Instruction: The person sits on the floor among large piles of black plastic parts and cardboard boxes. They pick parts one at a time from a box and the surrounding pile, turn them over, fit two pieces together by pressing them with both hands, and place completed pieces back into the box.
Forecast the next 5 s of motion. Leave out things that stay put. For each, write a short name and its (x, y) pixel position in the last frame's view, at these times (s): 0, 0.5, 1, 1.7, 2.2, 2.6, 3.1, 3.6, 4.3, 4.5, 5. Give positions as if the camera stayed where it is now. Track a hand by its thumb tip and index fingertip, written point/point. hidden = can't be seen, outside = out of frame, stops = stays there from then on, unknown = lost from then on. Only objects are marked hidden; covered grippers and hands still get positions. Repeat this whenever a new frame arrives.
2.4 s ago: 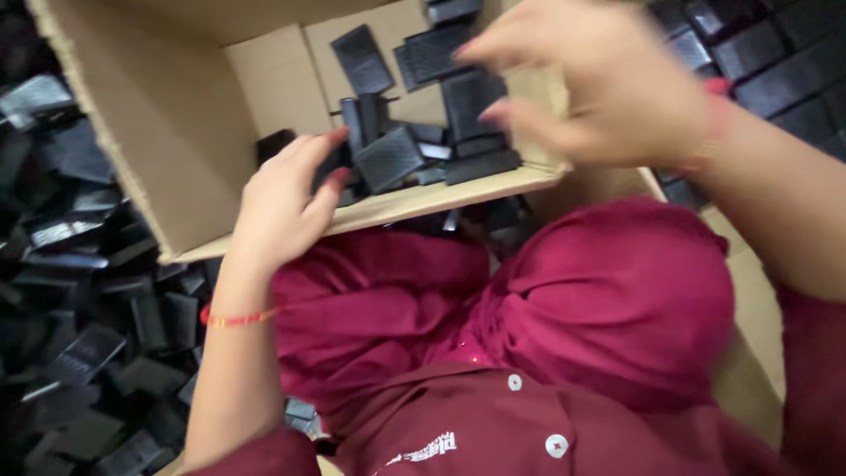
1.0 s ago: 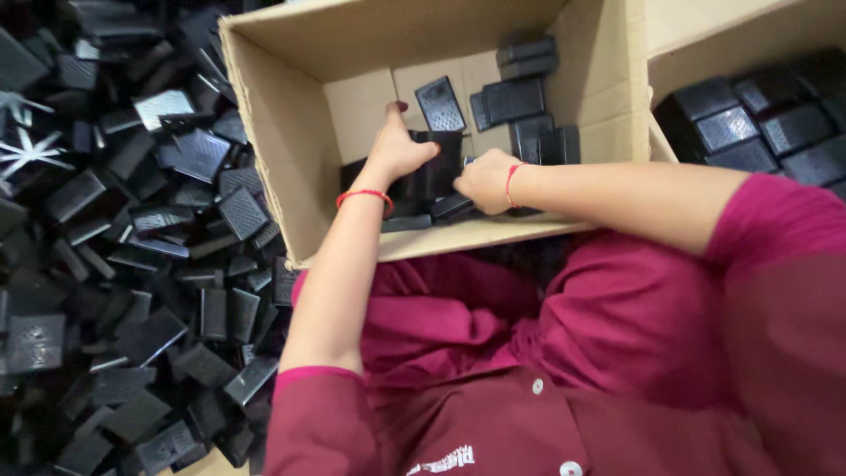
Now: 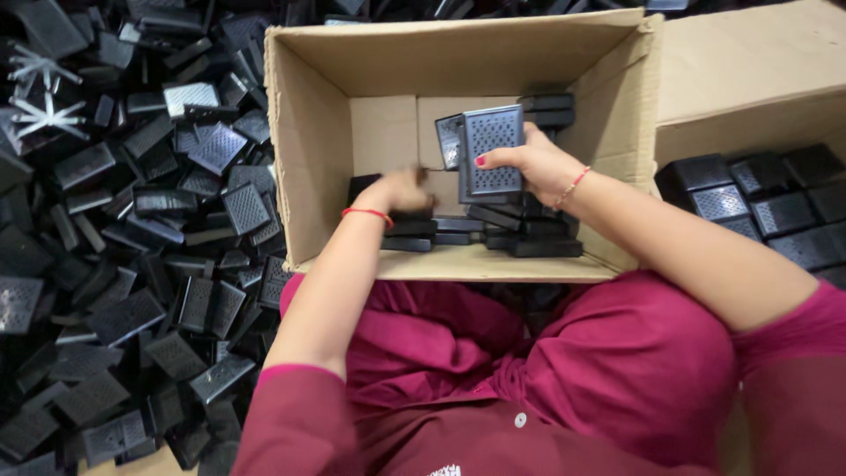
first stack of black perforated plastic cases: (493, 152) (503, 155) (496, 152) (505, 165) (508, 152) (516, 176) (707, 421) outside (761, 371) (764, 357) (756, 340)
left hand: (438, 204)/(432, 181) (442, 253)/(422, 234) (443, 138)/(462, 137) (423, 202)/(419, 180) (445, 145)/(442, 122) (489, 164)/(443, 113) outside/(613, 285) outside (766, 377)/(722, 304) (732, 372)/(714, 348) (678, 334)/(680, 327)
right hand: (483, 161)/(491, 134) (491, 160)/(484, 139) (497, 162)/(481, 147) (502, 172)/(486, 153) (514, 162)/(492, 149) (518, 188)/(486, 147) outside/(684, 392) outside (771, 379)/(740, 348) (753, 352)/(737, 337) (752, 326)/(753, 317)

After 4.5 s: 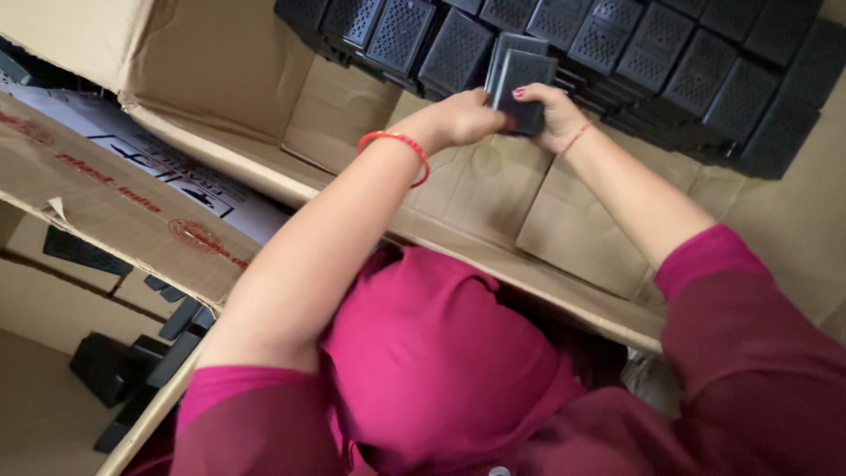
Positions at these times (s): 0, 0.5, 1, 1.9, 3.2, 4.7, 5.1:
first stack of black perforated plastic cases: (521, 82) (498, 78) (499, 78) (489, 73) (489, 73) (489, 73) hidden
black perforated plastic case: hidden hidden hidden (509, 195) (509, 195) (533, 120) hidden
left hand: (511, 126)/(494, 107) (450, 137)/(454, 120) (434, 122)/(447, 97) (429, 131)/(439, 129) (436, 132)/(450, 128) (80, 447)/(62, 386) (52, 329)/(40, 289)
right hand: (511, 85)/(496, 81) (486, 65)/(486, 50) (501, 71)/(514, 67) (506, 163)/(535, 115) (471, 134)/(460, 118) (512, 154)/(526, 130) (314, 143)/(303, 110)

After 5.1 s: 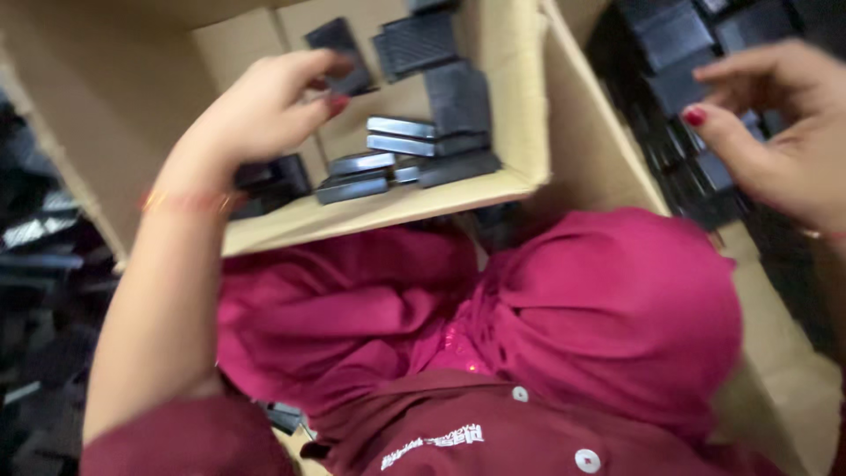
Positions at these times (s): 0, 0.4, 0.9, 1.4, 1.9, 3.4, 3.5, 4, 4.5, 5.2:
second stack of black perforated plastic cases: (400, 136) (378, 91) (342, 18) outside outside outside outside outside (552, 119) outside
left hand: (335, 101)/(344, 66) (425, 138)/(441, 109) (318, 8)/outside outside (422, 71)/(426, 38) outside outside (345, 43)/(352, 17) (521, 202)/outside outside/(744, 136)
right hand: (689, 117)/(705, 89) (342, 126)/(306, 48) (384, 32)/outside outside outside outside outside outside (584, 218)/(535, 19) (785, 415)/(801, 348)

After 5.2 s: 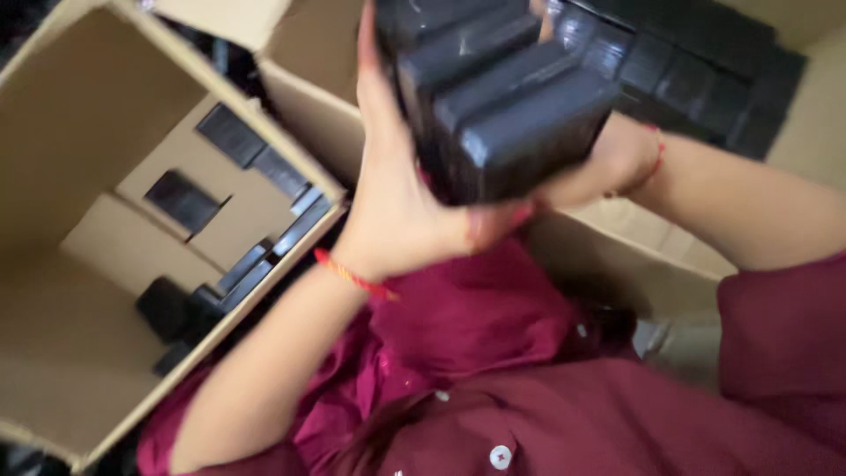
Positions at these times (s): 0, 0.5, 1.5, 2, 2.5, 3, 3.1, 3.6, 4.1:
second stack of black perforated plastic cases: (502, 103) (598, 108) (555, 100) stops
black perforated plastic case: hidden hidden hidden hidden (578, 144) (574, 126) (571, 126) (576, 119) (576, 119)
left hand: (519, 212)/(361, 49) (594, 95)/(528, 70) (515, 78)/(496, 84) (515, 74)/(498, 79) (513, 72)/(502, 78) (497, 19)/(501, 21) (481, 3)/(487, 1) (322, 41)/(352, 26) (394, 41)/(419, 36)
right hand: (537, 201)/(493, 149) (621, 122)/(583, 103) (549, 87)/(582, 82) (536, 137)/(569, 59) (564, 189)/(594, 128) (548, 160)/(582, 113) (550, 162)/(577, 123) (527, 172)/(526, 155) (491, 156)/(487, 115)

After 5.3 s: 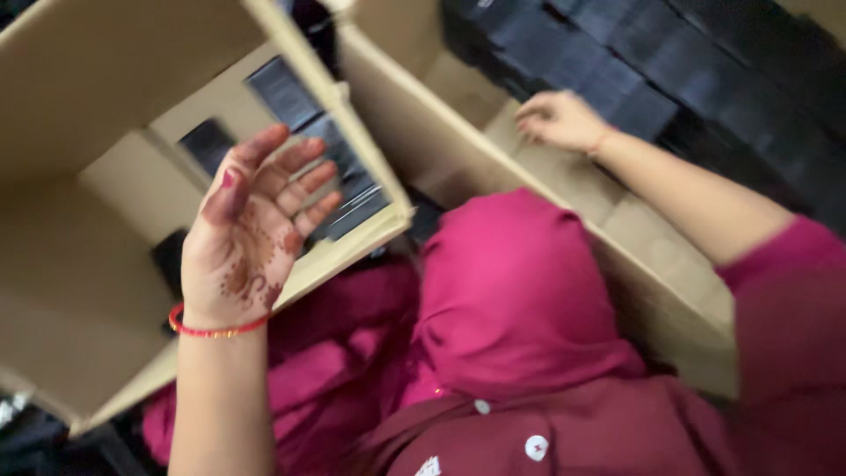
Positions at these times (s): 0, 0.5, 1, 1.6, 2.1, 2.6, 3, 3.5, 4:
third stack of black perforated plastic cases: hidden (235, 260) (318, 218) (295, 199) (229, 155) (235, 122) (229, 135) stops
left hand: (230, 176)/(277, 133) (197, 234)/(179, 205) (315, 244)/(307, 204) (282, 230)/(287, 186) (196, 143)/(219, 136) (199, 115)/(220, 90) (234, 230)/(183, 211) (219, 211)/(195, 191) (246, 243)/(233, 232)
right hand: (522, 121)/(511, 116) (254, 257)/(209, 224) (360, 219)/(340, 208) (359, 202)/(362, 187) (224, 138)/(212, 114) (212, 114)/(233, 53) (209, 132)/(215, 57) (204, 125)/(203, 45) (208, 128)/(209, 50)

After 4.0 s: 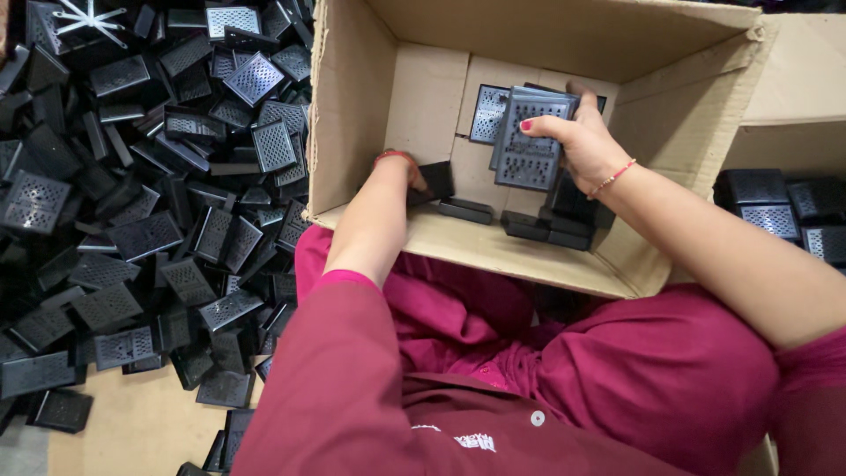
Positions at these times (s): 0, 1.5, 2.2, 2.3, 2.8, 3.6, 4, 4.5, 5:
third stack of black perforated plastic cases: (533, 138) (541, 132) (624, 179) (657, 253) outside outside (765, 451) (753, 436) (750, 421)
left hand: (420, 193)/(414, 177) (501, 110)/(523, 97) (573, 288)/(533, 102) (612, 362)/(594, 164) outside/(839, 262) outside outside outside outside
right hand: (529, 127)/(562, 85) (546, 112)/(534, 97) (608, 296)/(731, 96) (626, 363)/(776, 179) outside outside/(781, 454) (781, 454)/(762, 430) (770, 439)/(759, 441) (763, 416)/(791, 448)

